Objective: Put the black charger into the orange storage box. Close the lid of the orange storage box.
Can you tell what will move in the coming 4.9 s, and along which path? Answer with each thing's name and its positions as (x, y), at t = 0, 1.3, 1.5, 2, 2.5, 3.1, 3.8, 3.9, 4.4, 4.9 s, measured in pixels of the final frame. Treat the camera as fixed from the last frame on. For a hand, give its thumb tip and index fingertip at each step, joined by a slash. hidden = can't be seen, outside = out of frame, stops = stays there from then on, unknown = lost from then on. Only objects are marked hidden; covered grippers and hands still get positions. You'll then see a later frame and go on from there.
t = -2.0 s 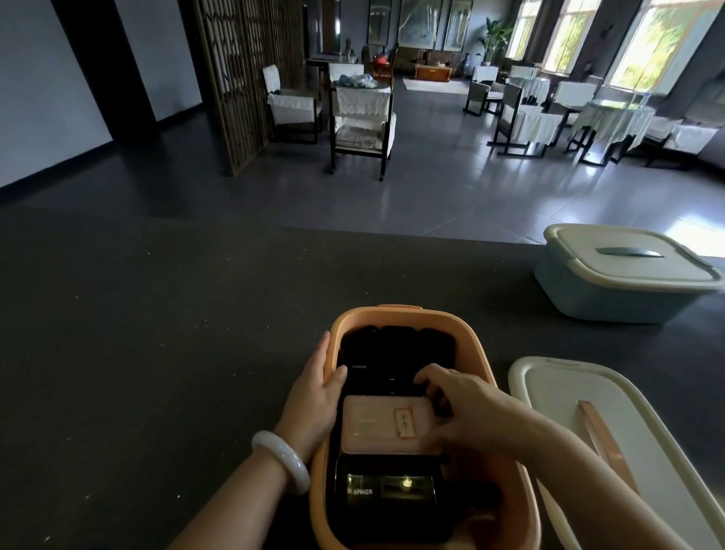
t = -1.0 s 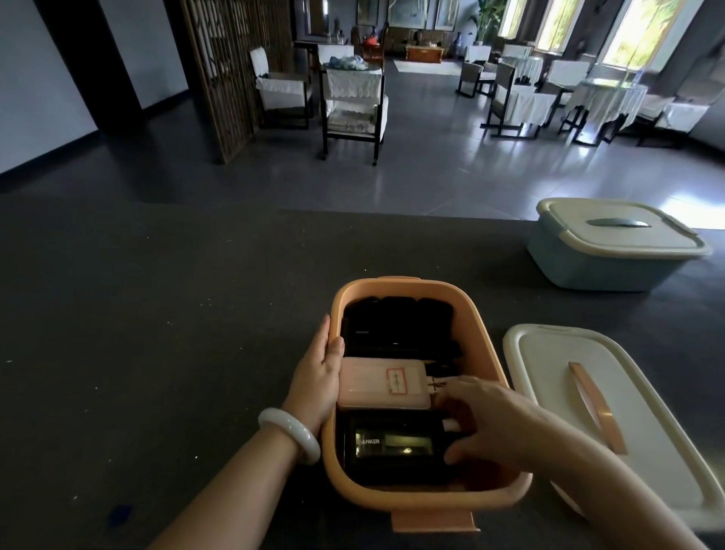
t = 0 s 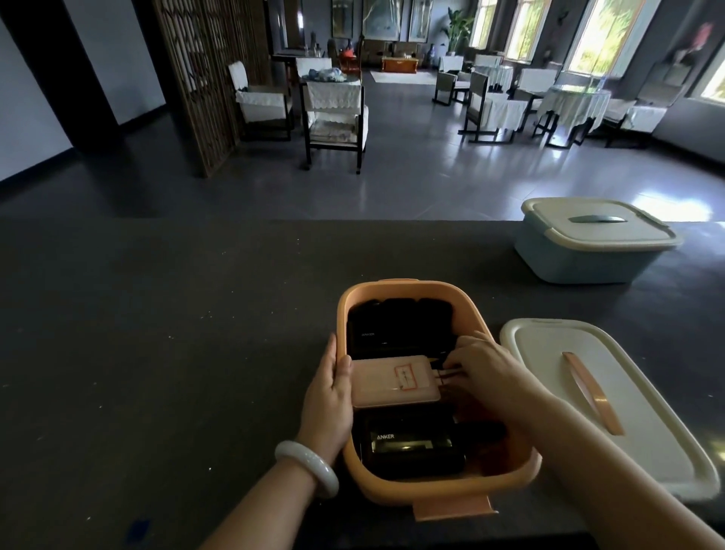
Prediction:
cream lid with orange handle: (596, 395) (596, 395) (596, 395) (592, 399) (609, 307) (428, 376) (424, 367) (426, 369) (434, 376) (435, 377)
left hand: (345, 351)/(334, 329) (568, 343)/(549, 302) (586, 376)/(570, 337) (559, 394)/(523, 392) (555, 304)/(541, 301) (349, 376)/(333, 350) (348, 367)/(331, 345) (352, 369)/(330, 338) (454, 547)/(430, 424) (438, 498)/(434, 436)
right hand: (439, 369)/(434, 363) (595, 343)/(584, 306) (648, 374)/(635, 345) (654, 405)/(646, 379) (680, 299)/(668, 283) (505, 369)/(489, 359) (496, 357)/(481, 348) (504, 358)/(507, 334) outside/(445, 427) (472, 507)/(448, 428)

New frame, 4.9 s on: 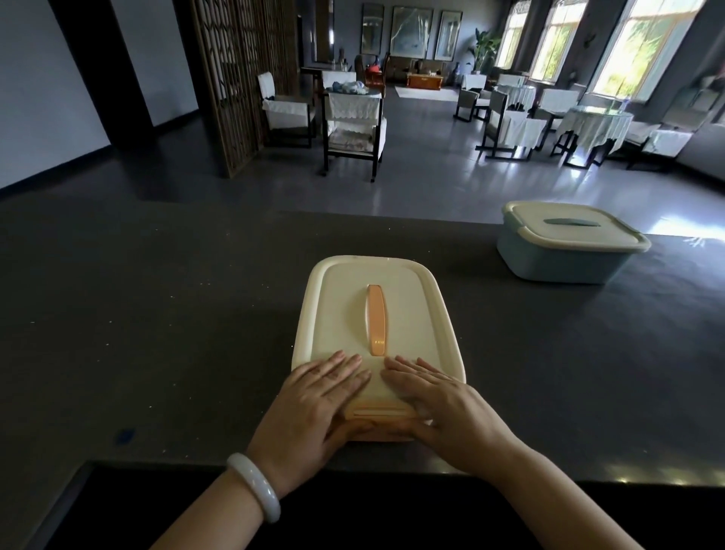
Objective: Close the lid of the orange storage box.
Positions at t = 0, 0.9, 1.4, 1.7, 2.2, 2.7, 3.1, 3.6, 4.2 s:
orange storage box: (379, 414) (376, 414) (393, 409) (395, 404) (398, 426) (394, 428) (394, 428) (396, 429) (395, 439)
cream lid with orange handle: (377, 325) (377, 331) (381, 334) (379, 334) (411, 363) (416, 364) (416, 364) (402, 360) (399, 371)
left hand: (365, 417)/(370, 371) (320, 340)/(325, 307) (349, 292)/(334, 267) (340, 291)/(327, 266) (324, 350)/(297, 325) (311, 334)/(301, 326) (315, 338)/(296, 307) (328, 331)/(313, 321) (326, 343)/(294, 359)
right hand: (388, 421)/(380, 363) (380, 362)/(390, 319) (379, 320)/(391, 292) (379, 325)/(385, 295) (344, 324)/(349, 298) (339, 335)/(342, 302) (339, 334)/(341, 301) (424, 336)/(429, 313) (491, 359)/(501, 390)

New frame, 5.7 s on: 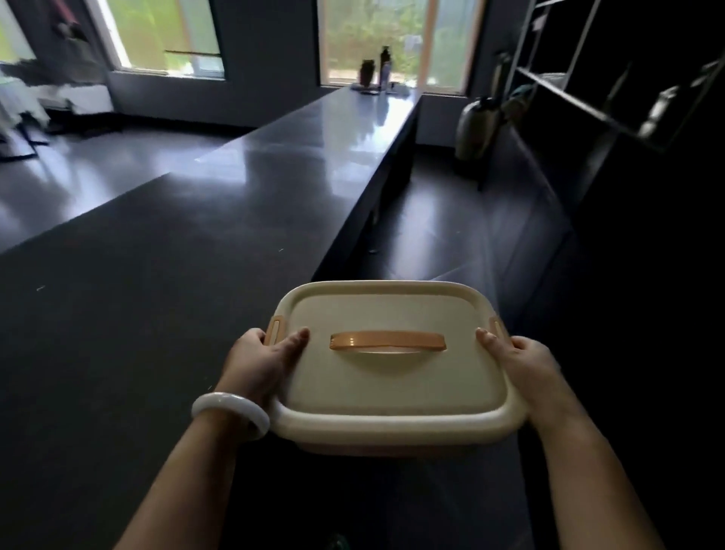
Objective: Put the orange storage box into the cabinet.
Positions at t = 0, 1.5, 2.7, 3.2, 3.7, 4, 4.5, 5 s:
orange storage box: (387, 425) (464, 158) (504, 131) (524, 133) (530, 133) (530, 132) (529, 126) (529, 124)
cream lid with orange handle: (387, 347) (472, 138) (517, 119) (538, 122) (544, 124) (544, 122) (542, 116) (543, 114)
left hand: (309, 327)/(288, 345) (452, 116)/(440, 124) (509, 106)/(501, 110) (535, 114)/(527, 118) (544, 122)/(543, 128) (539, 122)/(539, 127) (531, 116)/(529, 128) (531, 117)/(532, 125)
right hand: (475, 332)/(479, 353) (501, 131)/(503, 141) (535, 124)/(536, 132) (553, 130)/(553, 140) (556, 130)/(552, 137) (555, 133)/(554, 142) stops

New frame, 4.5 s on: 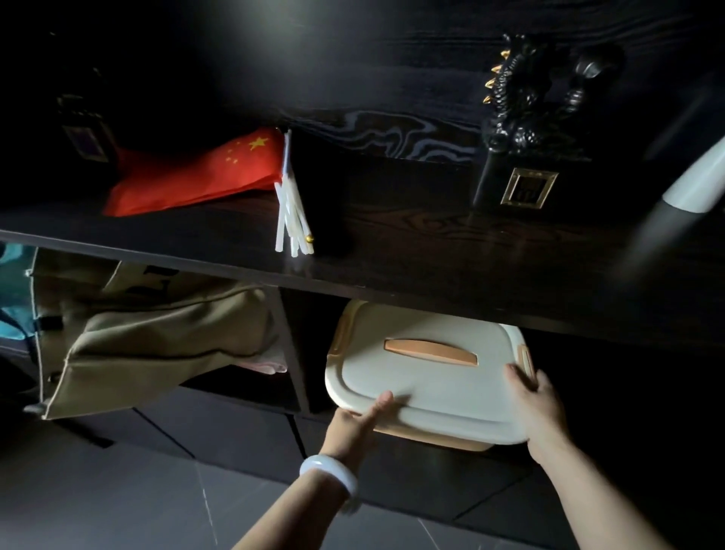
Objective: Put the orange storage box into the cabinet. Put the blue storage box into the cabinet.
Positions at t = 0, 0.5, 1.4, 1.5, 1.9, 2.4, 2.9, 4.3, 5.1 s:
orange storage box: (421, 417) (411, 410) (409, 408) (409, 406) (409, 408) (410, 407) (396, 385) stops
cream lid with orange handle: (429, 359) (414, 351) (414, 351) (414, 351) (414, 350) (412, 349) stops
left hand: (397, 393)/(390, 407) (376, 387)/(381, 389) (372, 387)/(369, 403) (373, 392)/(371, 406) (373, 388)/(375, 408) (375, 395)/(375, 419) (692, 533)/(626, 479) unknown
right hand: (506, 365)/(536, 368) (489, 354)/(516, 359) (488, 355)/(517, 360) (489, 356)/(517, 360) (488, 355)/(516, 359) (495, 371)/(511, 372) outside unknown

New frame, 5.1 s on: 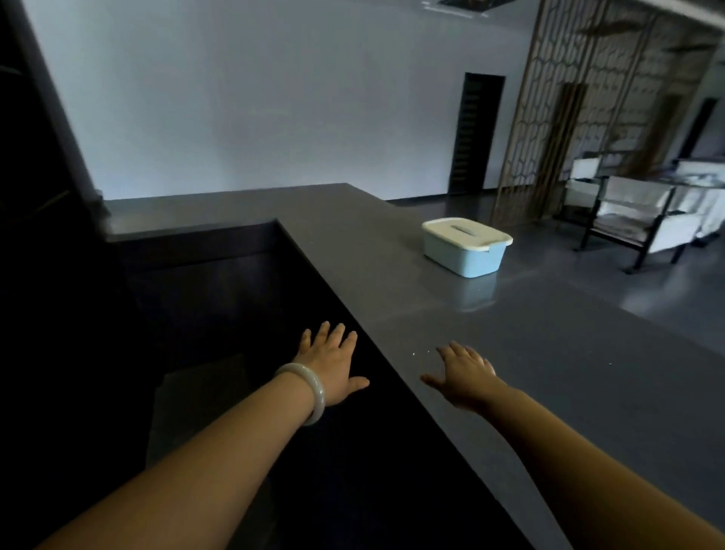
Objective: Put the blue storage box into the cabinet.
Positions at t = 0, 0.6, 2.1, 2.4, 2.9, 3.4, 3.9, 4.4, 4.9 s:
blue storage box with cream lid: (466, 246) (466, 246) (461, 247) (454, 257) (447, 295) (486, 436) outside hidden hidden
left hand: (367, 375)/(353, 326) (402, 263)/(400, 239) (443, 221)/(437, 230) (438, 229)/(432, 238) (438, 257)/(430, 265) (496, 350)/(487, 357) outside unknown
right hand: (419, 372)/(439, 342) (447, 277)/(465, 265) (492, 243)/(500, 255) (484, 256)/(489, 266) (480, 301)/(483, 312) (523, 499)/(521, 518) unknown

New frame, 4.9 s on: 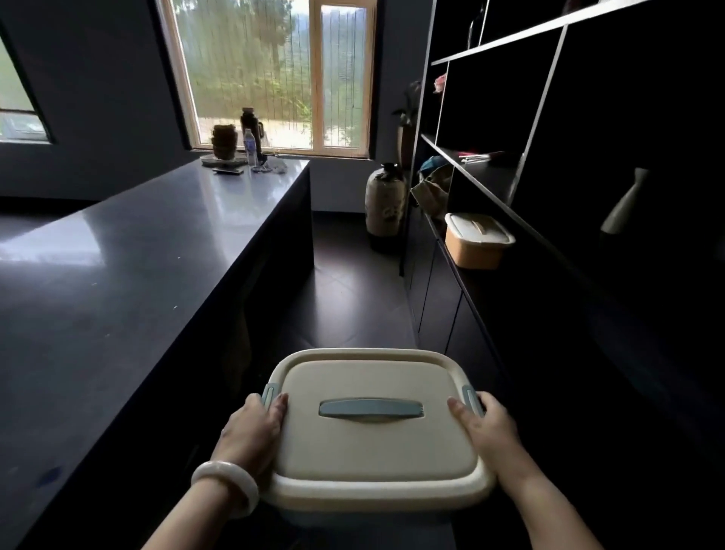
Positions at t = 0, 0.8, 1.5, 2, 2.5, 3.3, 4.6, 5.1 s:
blue storage box with cream lid: (374, 429) (444, 288) (495, 280) (496, 282) (493, 274) (499, 272) stops
left hand: (282, 390)/(268, 417) (410, 250)/(400, 260) (484, 247)/(471, 252) (489, 252)/(477, 251) (468, 249)/(472, 261) (473, 252)/(479, 256) stops
right hand: (447, 401)/(457, 408) (491, 294)/(516, 306) (534, 294)/(556, 316) (530, 300)/(549, 322) (528, 297)/(544, 319) (532, 291)/(553, 314) stops

